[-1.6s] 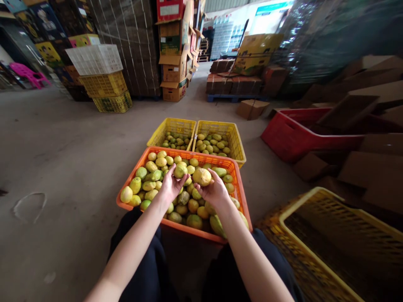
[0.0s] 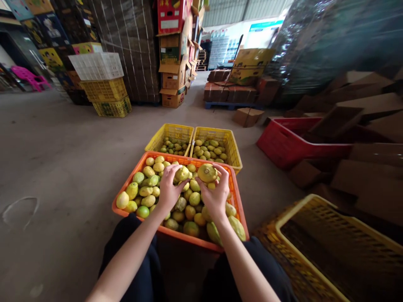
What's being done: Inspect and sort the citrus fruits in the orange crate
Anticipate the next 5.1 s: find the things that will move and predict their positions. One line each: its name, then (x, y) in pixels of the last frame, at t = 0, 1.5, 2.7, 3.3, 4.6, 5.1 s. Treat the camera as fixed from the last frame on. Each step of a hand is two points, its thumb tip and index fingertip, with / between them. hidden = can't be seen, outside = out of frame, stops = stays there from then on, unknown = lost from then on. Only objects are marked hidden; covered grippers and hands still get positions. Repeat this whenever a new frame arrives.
round wrinkled yellow citrus: (207, 173) (204, 169) (203, 174) (202, 174) (210, 182) (185, 213)
left hand: (187, 177)/(183, 167) (174, 167)/(180, 165) stops
right hand: (198, 176)/(212, 166) (210, 168)/(207, 167) (210, 168)/(204, 168) (209, 170)/(203, 168) (212, 175)/(209, 176) (183, 200)/(187, 200)

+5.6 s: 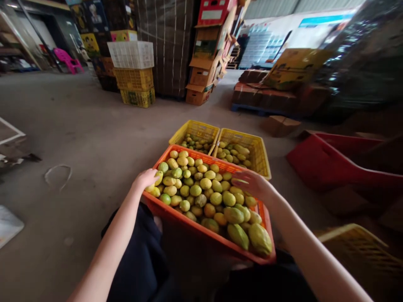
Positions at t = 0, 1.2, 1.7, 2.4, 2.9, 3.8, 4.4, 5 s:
oval yellow citrus: hidden (212, 217) (229, 206) (229, 188) (234, 187) (235, 192) (231, 187) (234, 186)
large ridged yellow-green citrus: (157, 178) hidden (158, 180) (191, 168) (218, 182) (220, 188) (211, 182) (212, 182)
left hand: (160, 179)/(159, 177) (171, 169)/(171, 170) (162, 183)/(161, 175) (182, 155)/(193, 157) (211, 167)/(212, 171) (205, 175)/(216, 180) (200, 167)/(205, 168) (203, 168)/(211, 170)
right hand: (242, 172)/(241, 168) (204, 200)/(204, 202) (227, 199)/(228, 197) (229, 187)/(228, 182) (233, 184)/(233, 181) (237, 192)/(227, 182) (228, 184)/(227, 182) (235, 181)/(229, 178)

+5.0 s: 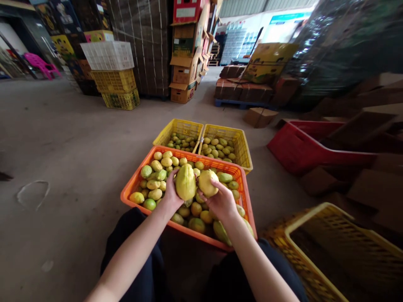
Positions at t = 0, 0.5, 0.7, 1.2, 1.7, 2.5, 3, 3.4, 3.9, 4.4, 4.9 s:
oval yellow citrus: (208, 183) (197, 175) (193, 174) (186, 175) (184, 174) (190, 180) (189, 182) stops
large ridged yellow-green citrus: (185, 182) (187, 185) (185, 189) (184, 194) (220, 181) (208, 181) (210, 186) (211, 189) (211, 191) (205, 189) hidden
left hand: (179, 168)/(187, 169) (182, 170)/(195, 166) (179, 171)/(194, 167) (182, 170)/(190, 168) (198, 184)/(188, 166) (198, 192)/(194, 170) (201, 192)/(196, 174) (201, 193)/(197, 174) (201, 193)/(196, 174) (189, 173)/(193, 178) (197, 188)/(183, 178)
right hand: (208, 178)/(204, 176) (182, 195)/(191, 172) (175, 201)/(189, 174) (183, 199)/(188, 183) (210, 181)/(222, 168) (202, 183)/(209, 171) (202, 188)/(211, 174) (203, 189)/(212, 176) (201, 191)/(211, 178) (204, 177)/(200, 178) unknown

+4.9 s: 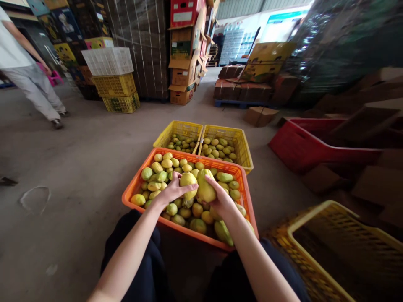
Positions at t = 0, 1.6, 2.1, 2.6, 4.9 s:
oval yellow citrus: (188, 185) (175, 175) (179, 175) (180, 175) (183, 171)
large ridged yellow-green citrus: hidden (219, 185) (216, 186) (214, 186) (205, 179)
left hand: (196, 189)/(183, 179) (170, 167)/(179, 164) (173, 168)/(181, 167) (175, 168)/(183, 166) (194, 183)/(181, 163)

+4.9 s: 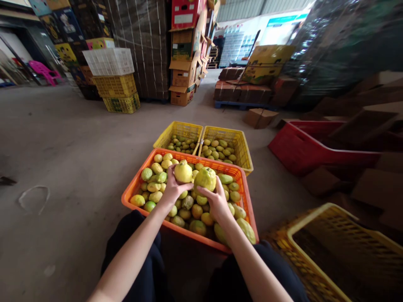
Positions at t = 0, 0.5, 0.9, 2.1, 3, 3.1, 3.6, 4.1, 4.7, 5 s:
oval yellow citrus: (183, 173) (182, 177) (180, 178) (180, 176) (177, 176) (174, 177) (183, 174) (184, 175) (184, 172) (189, 174)
large ridged yellow-green citrus: (205, 180) (206, 188) hidden (208, 188) (205, 189) (205, 190) (207, 188) (208, 188) (207, 183) (209, 179)
left hand: (194, 185)/(181, 164) (176, 164)/(187, 167) (177, 168)/(185, 172) (180, 168)/(182, 168) (175, 166)/(182, 168) (169, 166)/(181, 168) (175, 169)/(184, 167) (177, 170)/(188, 170) (191, 174)/(185, 167) (195, 178)/(188, 166)
right hand: (197, 188)/(209, 172) (209, 176)/(206, 177) unknown

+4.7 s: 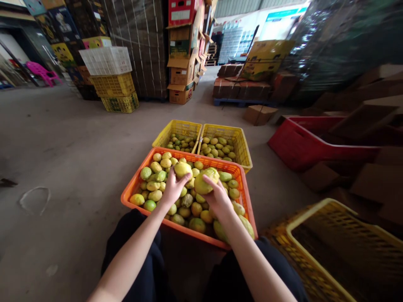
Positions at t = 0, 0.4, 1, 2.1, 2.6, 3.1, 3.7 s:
oval yellow citrus: (183, 170) (187, 172) (184, 190) hidden hidden hidden hidden
large ridged yellow-green citrus: (206, 180) (209, 177) (224, 179) (189, 212) (213, 174) (234, 140) (234, 140)
left hand: (189, 172)/(183, 165) (193, 176)/(186, 164) (187, 179)/(189, 182) (175, 210)/(178, 201) unknown
right hand: (203, 177)/(208, 172) (201, 182)/(209, 169) (237, 172)/(222, 167) (193, 205)/(191, 210) unknown

